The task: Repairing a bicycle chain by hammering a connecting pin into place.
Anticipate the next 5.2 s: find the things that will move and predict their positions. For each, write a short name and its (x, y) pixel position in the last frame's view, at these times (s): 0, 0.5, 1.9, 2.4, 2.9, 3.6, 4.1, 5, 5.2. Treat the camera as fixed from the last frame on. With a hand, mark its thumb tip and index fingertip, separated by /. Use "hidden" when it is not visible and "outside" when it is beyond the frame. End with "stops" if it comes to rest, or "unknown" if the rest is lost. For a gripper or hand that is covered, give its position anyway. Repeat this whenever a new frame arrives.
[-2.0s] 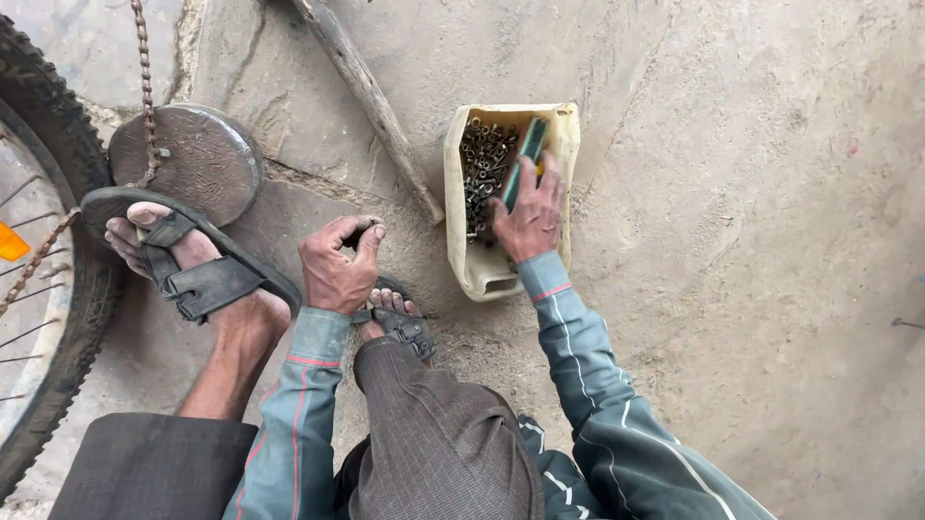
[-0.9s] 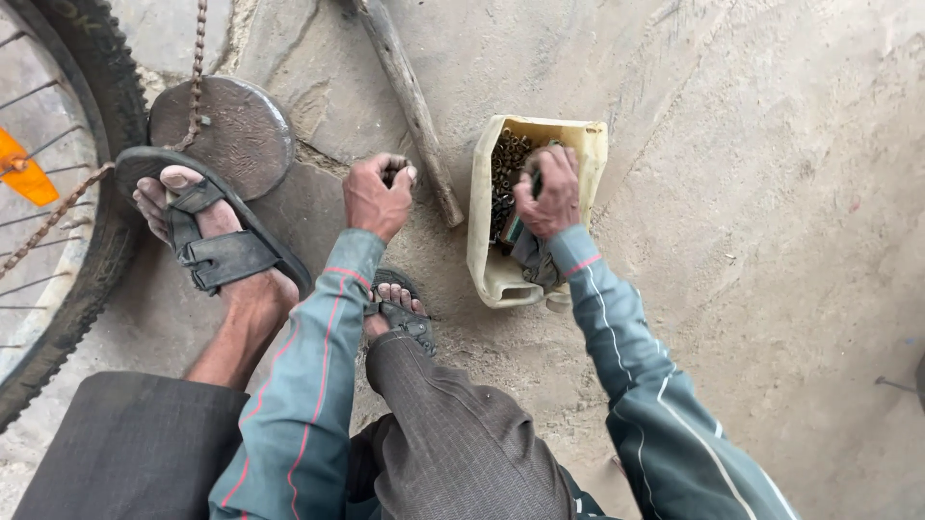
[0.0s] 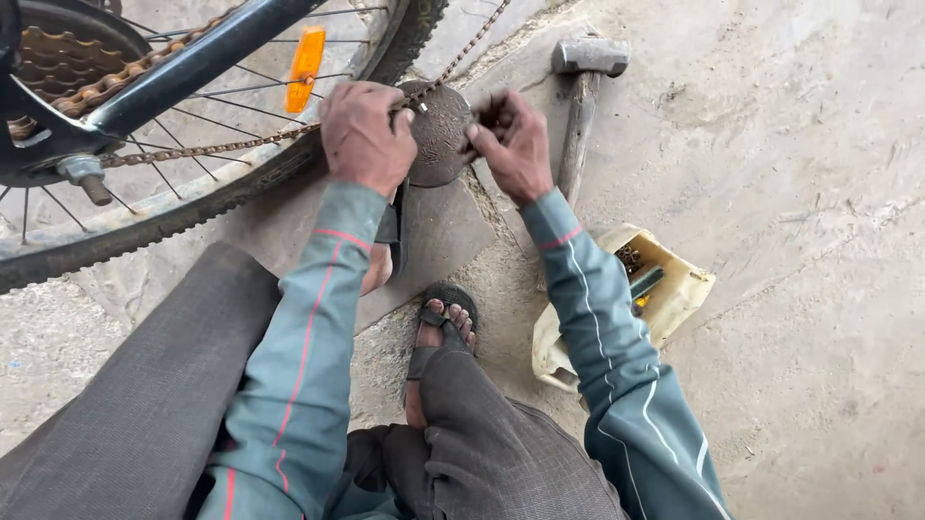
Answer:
rusty bicycle chain: (409, 100) (424, 87) (412, 107) (414, 110) (418, 109) (420, 106) (405, 108) stops
thin metal nail: (474, 133) (467, 99) hidden hidden hidden hidden hidden hidden hidden
left hand: (402, 109)/(395, 96) (407, 116)/(407, 107) (404, 128)/(396, 116) (394, 136)/(390, 119) (394, 137)/(391, 123) (394, 138)/(393, 128) (394, 132)/(390, 127) (406, 125)/(396, 118) (403, 121)/(391, 110)
right hand: (475, 121)/(478, 110) (473, 95)/(468, 73) (422, 120)/(435, 110) (451, 81)/(430, 65) (436, 97)/(441, 83) (452, 72)/(435, 67) (412, 100)/(407, 94) (405, 103)/(405, 100) (404, 102)/(403, 101)

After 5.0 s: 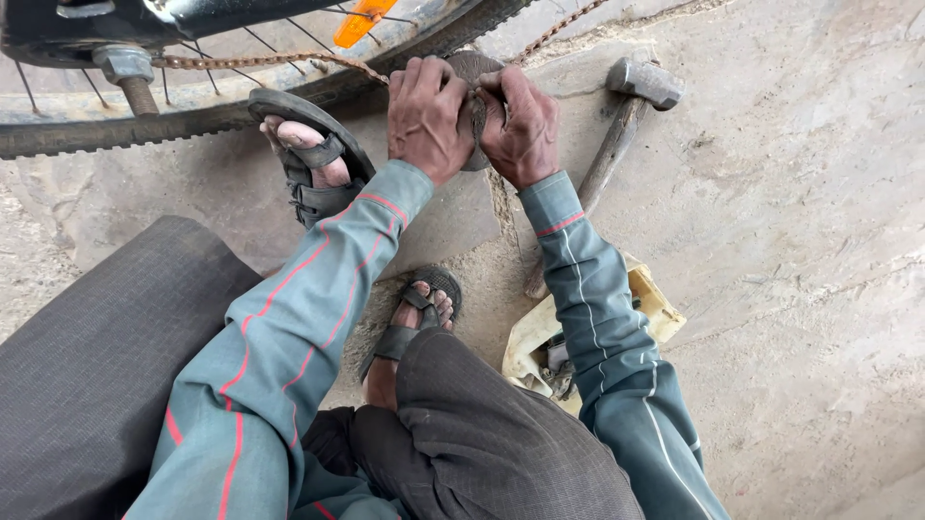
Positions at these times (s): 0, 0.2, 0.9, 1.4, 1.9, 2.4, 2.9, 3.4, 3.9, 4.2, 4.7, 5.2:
hammer with wooden handle: (613, 149) (613, 149) (613, 149) (613, 149) (613, 149) (613, 149) (613, 149) (616, 149) (552, 193) (539, 186) (536, 198) (529, 201)
rusty bicycle chain: (474, 90) (472, 88) (481, 93) (482, 95) (483, 96) (480, 95) (482, 86) (488, 90) (482, 89) (479, 67) stops
left hand: (470, 110)/(464, 99) (467, 104)/(460, 88) (472, 150)/(460, 127) (465, 114)/(467, 103) (467, 114)/(465, 105) (462, 114)/(471, 87) (472, 96)/(480, 78) (477, 96)/(476, 88) (466, 101)/(469, 89) (469, 93)/(469, 94) (465, 94)/(464, 95) (462, 103)/(465, 93)
right hand: (486, 89)/(489, 87) (486, 88)/(487, 88) (493, 96)/(496, 90) (499, 97)/(502, 92) (497, 94)/(502, 91) (498, 98)/(488, 84) (494, 111)/(481, 82) (598, 130)/(647, 123) (539, 155)/(530, 160) (515, 144)/(518, 155) (508, 153)/(516, 165) (505, 155)/(513, 164)

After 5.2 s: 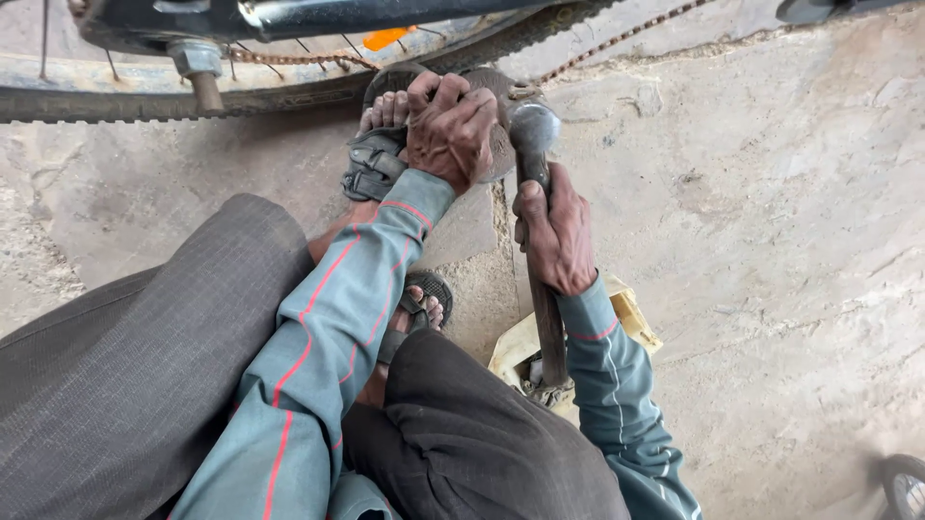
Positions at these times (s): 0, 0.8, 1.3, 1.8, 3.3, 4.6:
hammer with wooden handle: (539, 224) (550, 220) (651, 183) (639, 231) stops
rusty bicycle chain: (506, 92) (501, 111) (522, 139) stops
dirty crumpled rag: (540, 390) (540, 390) (540, 390) (540, 390) (549, 405) (602, 416)
dark grey rubber scrap: hidden hidden (547, 376) (547, 376) hidden (658, 395)
left hand: (485, 121)/(490, 112) (486, 116)/(494, 112) (521, 173)/(526, 167) (533, 226)/(540, 199) (554, 272)/(575, 254) (531, 270)/(548, 255)
right hand: (527, 180)/(529, 187) (545, 180)/(547, 183) (654, 149)/(680, 162) (648, 345)/(662, 345) (508, 331)/(562, 349) (632, 379)/(645, 383)

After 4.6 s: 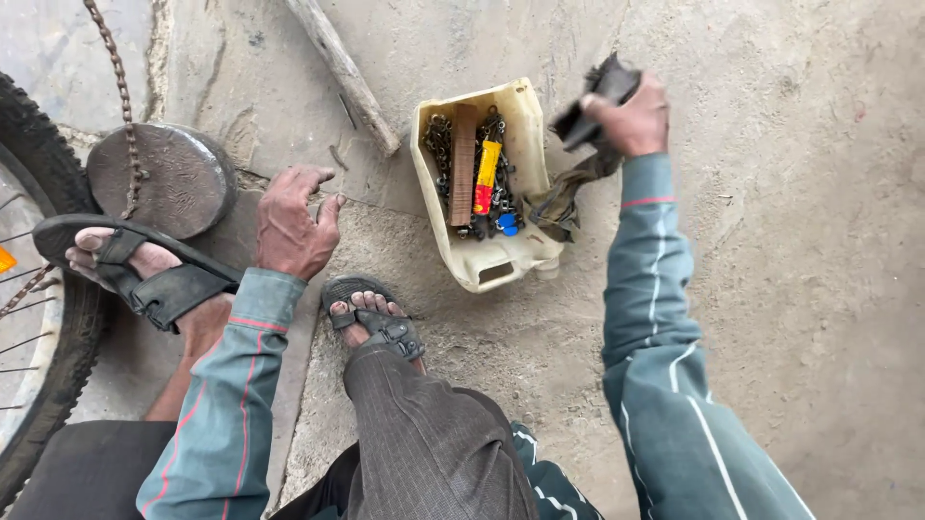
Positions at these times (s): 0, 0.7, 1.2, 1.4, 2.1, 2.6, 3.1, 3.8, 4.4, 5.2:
rusty bicycle chain: (134, 181) (134, 181) (134, 181) (134, 181) (134, 181) (106, 168) (126, 170) (125, 193) (131, 190) (135, 180)
long green and brown block: (462, 165) (462, 167) (628, 124) (617, 122) (611, 109) stops
yellow and red tube: (487, 176) (480, 160) (642, 121) (618, 120) (636, 118) (636, 118) (636, 118) (636, 118) (636, 118) hidden
dirty crumpled rag: (569, 191) (561, 139) stops
dark grey rubber scrap: (596, 101) (563, 56) stops
left hand: (337, 199)/(328, 174) (332, 205)/(324, 182) (306, 198)/(298, 176) (304, 192)/(296, 167) (73, 198)/(34, 194) (156, 231)/(119, 214) (138, 216)/(116, 204) (144, 222)/(140, 220) (149, 235)/(149, 233) (153, 234)/(155, 231)
right hand: (594, 104)/(619, 85) (462, 166)/(484, 157) (616, 135)/(639, 127) (606, 129)/(634, 117) (532, 121)/(541, 120) (517, 124)/(515, 113) (199, 150)/(221, 152) (132, 179)/(115, 168) (119, 153)/(95, 152) (126, 150)/(114, 141)

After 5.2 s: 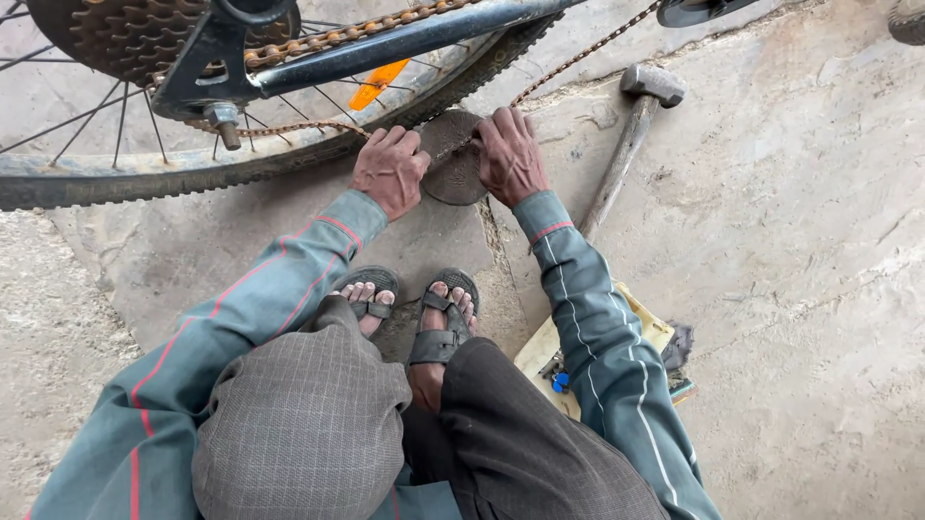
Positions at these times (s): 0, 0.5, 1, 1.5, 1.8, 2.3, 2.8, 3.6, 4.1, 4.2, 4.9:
rusty bicycle chain: (451, 149) (444, 150) (441, 153) (441, 153) (443, 153) (458, 140) (456, 142) (455, 146) (453, 147) (453, 143) (469, 133)
left hand: (414, 174)/(415, 173) (414, 175)/(414, 173) (416, 176)/(414, 173) (419, 176)/(415, 173) (421, 183)/(418, 175) (456, 151)/(454, 139) (457, 156)/(449, 137) (455, 151)/(442, 109) (453, 150)/(446, 141) (451, 150)/(446, 142) (461, 154)/(449, 151)
right hand: (477, 141)/(481, 133) (485, 144)/(482, 128) (466, 143)/(460, 131) (467, 146)/(458, 133) (468, 149)/(455, 136) (458, 154)/(454, 135) (466, 149)/(457, 131) (461, 150)/(453, 133) (457, 158)/(448, 134) (460, 159)/(448, 135) (624, 152)/(642, 140)

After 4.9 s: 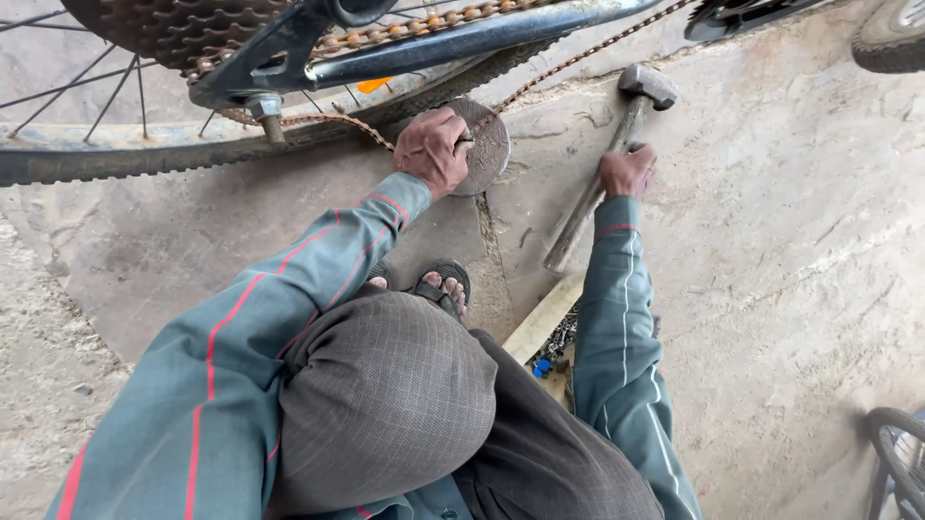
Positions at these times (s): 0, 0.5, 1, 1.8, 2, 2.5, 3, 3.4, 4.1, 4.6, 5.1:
hammer with wooden handle: (617, 152) (520, 227) (505, 230) (505, 229) (505, 220) (500, 225) (503, 224) (506, 232) (525, 222) (616, 176) (626, 191)
rusty bicycle chain: (480, 126) (477, 127) (474, 132) (476, 128) (480, 127) (477, 128) (478, 128) (480, 130) (478, 136) (343, 129) (343, 129)
small metal punch: (465, 140) (463, 146) (462, 146) (463, 144) (467, 149) (465, 149) (467, 150) (467, 149) (464, 155) (444, 123) (445, 122)
left hand: (469, 146)/(458, 142) (467, 153)/(455, 147) (462, 153)/(453, 147) (463, 150)/(457, 146) (463, 152)/(455, 148) (466, 154)/(457, 147) (465, 154)/(455, 146) (469, 155)/(455, 147) (467, 158)/(459, 151) (454, 131)/(444, 132) (455, 134)/(441, 132)
right hand: (613, 162)/(630, 153) (513, 222)/(520, 229) (490, 233)/(508, 227) (493, 231)/(508, 227) (491, 226)/(505, 225) (488, 228)/(506, 224) (490, 230)/(504, 225) (488, 234)/(508, 227) (514, 220)/(516, 235) (597, 170)/(620, 180) (513, 157)/(518, 141)

